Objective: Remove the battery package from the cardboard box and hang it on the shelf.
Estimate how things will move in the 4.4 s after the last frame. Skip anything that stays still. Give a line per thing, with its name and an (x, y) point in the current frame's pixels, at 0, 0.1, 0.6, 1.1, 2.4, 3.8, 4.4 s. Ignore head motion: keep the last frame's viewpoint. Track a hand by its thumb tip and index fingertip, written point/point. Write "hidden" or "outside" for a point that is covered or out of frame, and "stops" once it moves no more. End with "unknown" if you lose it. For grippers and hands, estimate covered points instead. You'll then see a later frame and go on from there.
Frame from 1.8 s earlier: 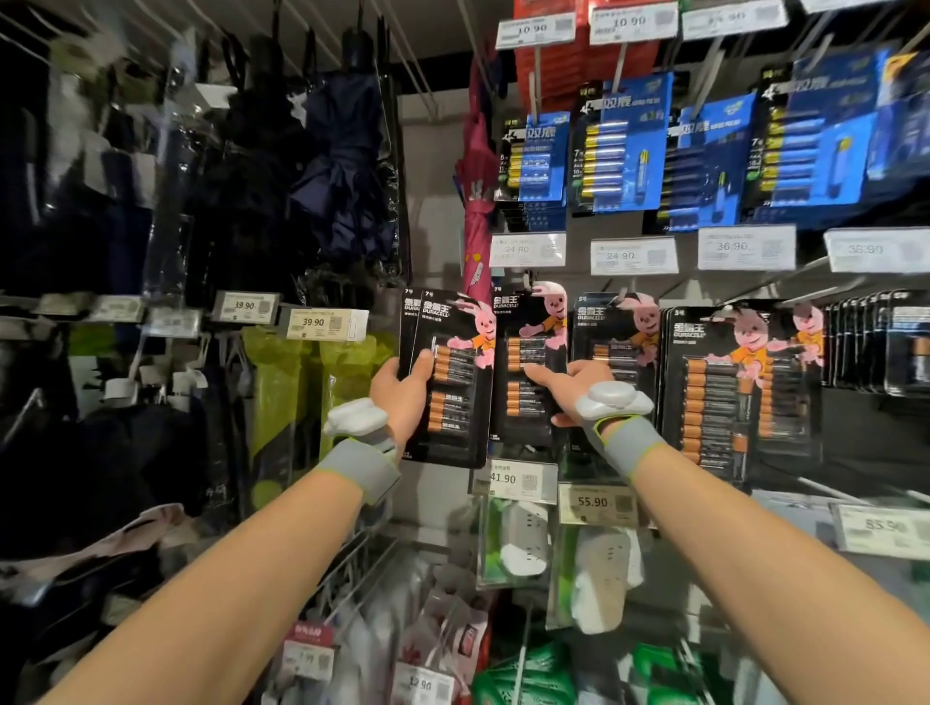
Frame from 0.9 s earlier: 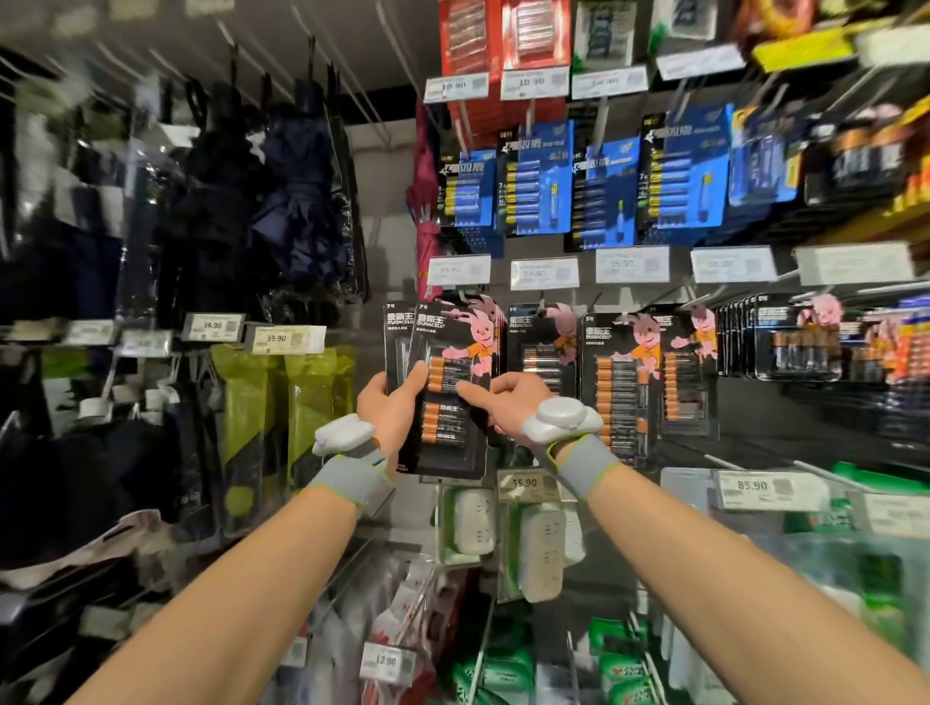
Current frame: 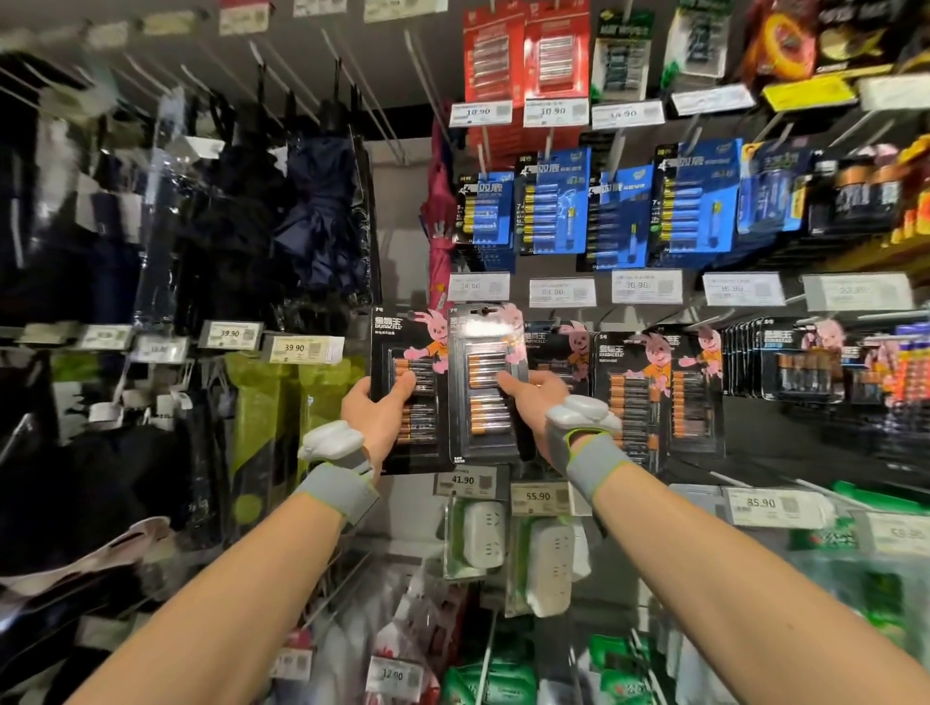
black Duracell battery pack: (411, 390) (404, 390) (405, 393) (402, 396) (424, 383) (468, 394) (466, 387)
left hand: (412, 372)/(401, 376) (402, 373)/(392, 376) (404, 376)/(394, 380) (401, 381)/(392, 385) (421, 367)/(415, 373) (456, 370)/(461, 389) (455, 370)/(448, 375)
right hand: (496, 373)/(509, 379) (491, 372)/(504, 377) (484, 376)/(501, 384) (487, 385)/(492, 394) (487, 375)/(490, 387) (483, 380)/(493, 384) (478, 376)/(485, 383)

